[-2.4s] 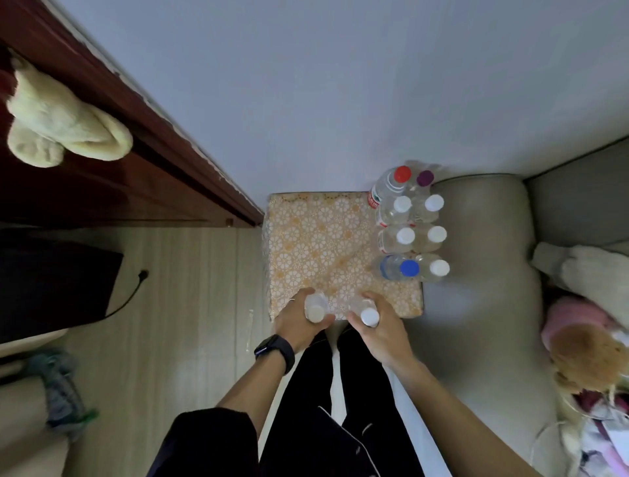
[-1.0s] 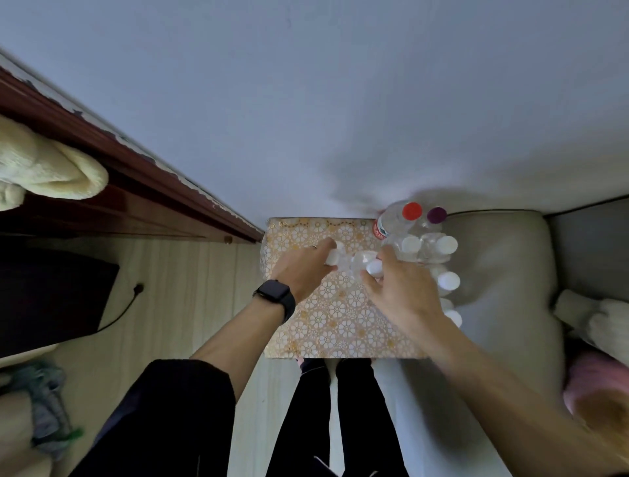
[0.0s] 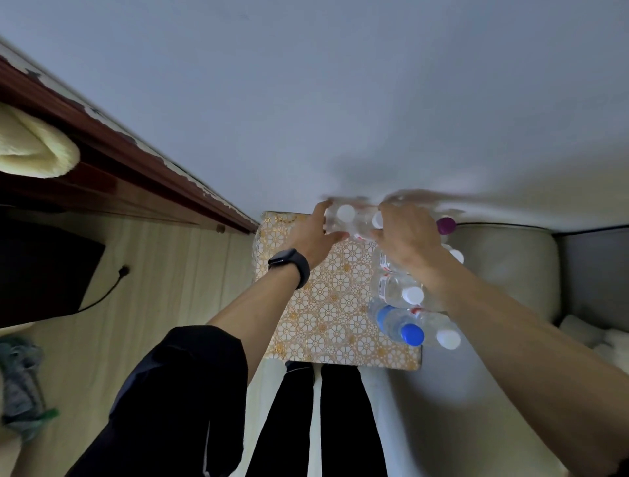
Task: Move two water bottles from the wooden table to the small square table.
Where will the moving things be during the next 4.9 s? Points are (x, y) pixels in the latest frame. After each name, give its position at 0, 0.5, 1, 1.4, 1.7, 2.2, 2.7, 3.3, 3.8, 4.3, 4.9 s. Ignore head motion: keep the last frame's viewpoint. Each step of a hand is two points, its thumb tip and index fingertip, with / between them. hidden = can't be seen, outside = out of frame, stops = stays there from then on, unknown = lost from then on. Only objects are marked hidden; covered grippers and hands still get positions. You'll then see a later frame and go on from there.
left hand: (347, 232)/(329, 202) (351, 230)/(323, 205) (354, 232)/(328, 196) (371, 232)/(372, 203) (353, 261)/(353, 220) (217, 389)/(208, 324) unknown
right hand: (383, 223)/(387, 211) (378, 228)/(382, 205) (411, 228)/(425, 209) (437, 232)/(446, 222) (455, 270)/(454, 252) (381, 403)/(375, 341) unknown

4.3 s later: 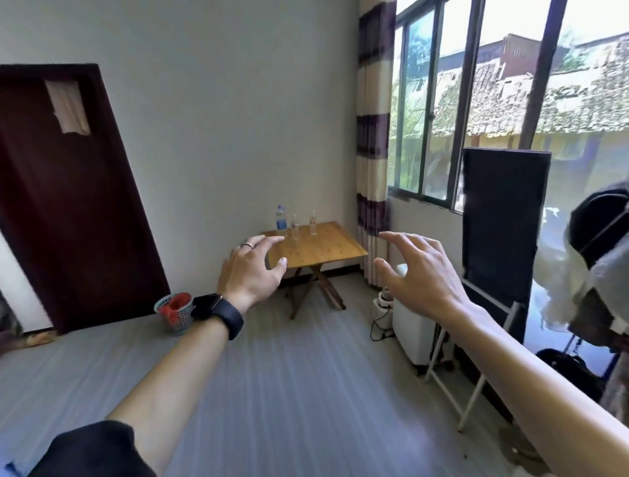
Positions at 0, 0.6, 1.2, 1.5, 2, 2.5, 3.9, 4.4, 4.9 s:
small white-capped bottle with red label: (295, 227) (295, 227) (295, 227) (295, 227) (295, 227) (295, 227) (300, 236) stops
small white-capped bottle with red label: (313, 223) (313, 223) (313, 223) (313, 223) (313, 223) (313, 223) (316, 234) stops
left hand: (283, 260)/(281, 240) (280, 197)/(278, 186) (300, 195)/(299, 190) (306, 212)/(304, 209) (306, 227)/(303, 227) (298, 217)/(294, 218) (300, 224)/(300, 223) (302, 226)/(304, 224) (307, 225)/(302, 227)
right hand: (378, 259)/(381, 231) (335, 190)/(336, 178) (333, 189)/(335, 183) (333, 209)/(334, 206) (325, 222)/(325, 222) (314, 214)/(316, 214) (315, 222)/(314, 221) (311, 224)/(312, 224) (308, 226)/(313, 225)

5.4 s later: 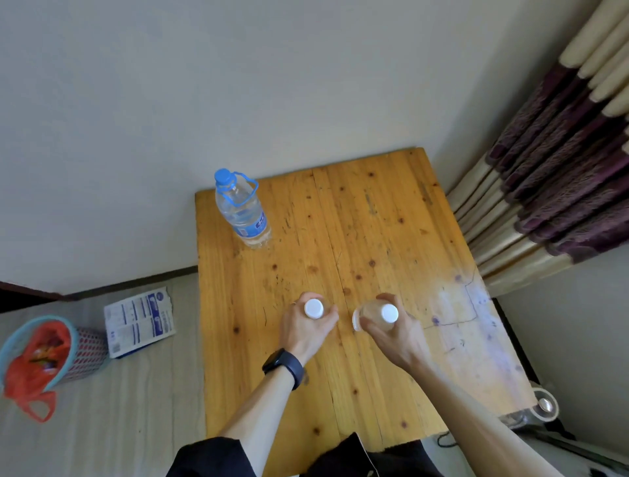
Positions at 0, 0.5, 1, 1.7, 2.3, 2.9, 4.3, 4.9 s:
small white-capped bottle with red label: (314, 312) (501, 295) hidden hidden hidden hidden hidden hidden
small white-capped bottle with red label: (374, 316) (618, 399) hidden hidden hidden hidden hidden hidden
left hand: (338, 307)/(326, 304) (553, 314)/(536, 300) unknown
right hand: (361, 319)/(376, 301) outside unknown

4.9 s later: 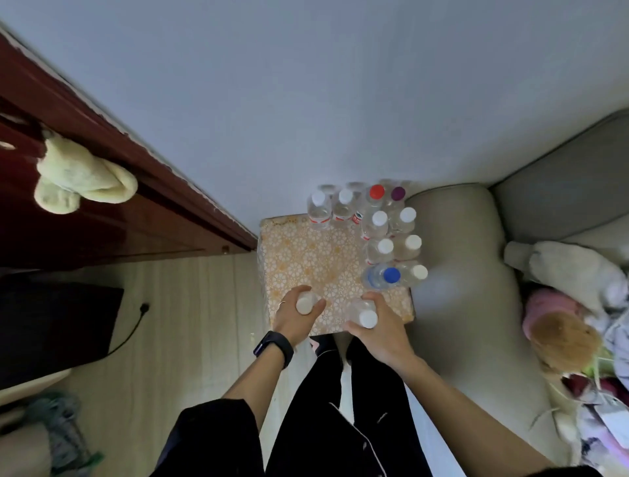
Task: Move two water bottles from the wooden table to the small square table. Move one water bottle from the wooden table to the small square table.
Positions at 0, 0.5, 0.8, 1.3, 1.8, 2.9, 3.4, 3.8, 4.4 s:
small white-capped bottle with red label: (309, 303) (308, 304) (308, 304) (318, 267) (327, 226) stops
small white-capped bottle with red label: (362, 314) (356, 297) (356, 298) (351, 271) (347, 224) (347, 225) stops
left hand: (325, 298)/(312, 288) (326, 306)/(307, 284) (310, 310)/(304, 294) (317, 273)/(309, 262) (329, 231)/(321, 220) (332, 237)/(313, 218) (321, 229)/(307, 194) (303, 222)/(287, 185) (144, 298)/(101, 261)
right hand: (344, 324)/(361, 300) (346, 308)/(355, 287) (353, 308)/(360, 289) (354, 275)/(363, 267) (346, 226)/(354, 211) (345, 227)/(353, 217) (355, 224)/(356, 207) (376, 207)/(372, 189) (286, 231)/(264, 192)

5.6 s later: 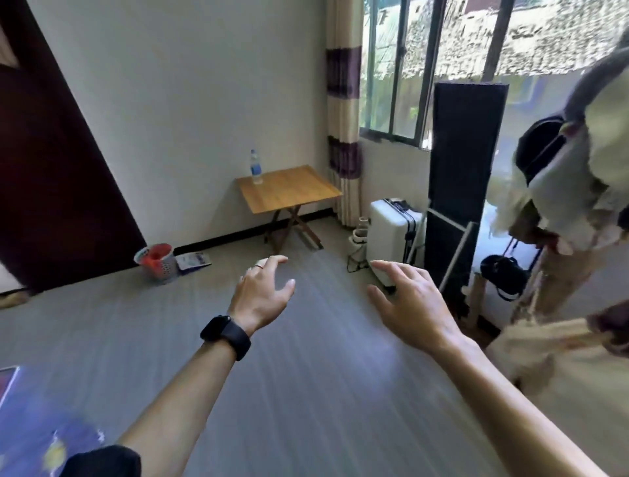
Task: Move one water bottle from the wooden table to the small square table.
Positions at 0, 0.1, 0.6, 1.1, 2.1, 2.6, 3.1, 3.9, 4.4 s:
left hand: (291, 280)/(284, 260) (282, 265)/(276, 246) (250, 200)/(241, 189) (214, 174)/(207, 167) (203, 156)/(198, 152) (203, 170)/(202, 169) (223, 165)/(223, 165) (257, 152)/(256, 153) (255, 153)/(256, 153)
right hand: (369, 287)/(373, 261) (353, 265)/(356, 241) (311, 192)/(311, 178) (264, 158)/(264, 150) (241, 143)/(241, 139) (236, 161)/(238, 160) (242, 164)/(244, 164) (252, 163)/(259, 163) (248, 165)/(262, 168)

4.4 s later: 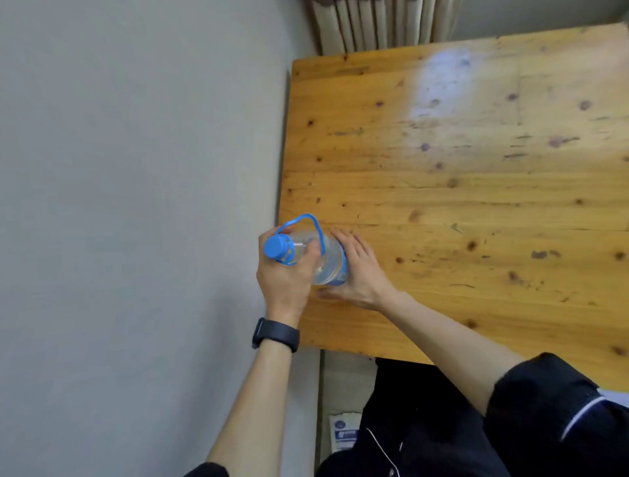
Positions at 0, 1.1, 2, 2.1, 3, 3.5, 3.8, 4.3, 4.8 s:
large water bottle with blue cap and handle: (313, 258) outside hidden hidden hidden hidden hidden hidden hidden
right hand: (316, 293)/(334, 232) outside unknown

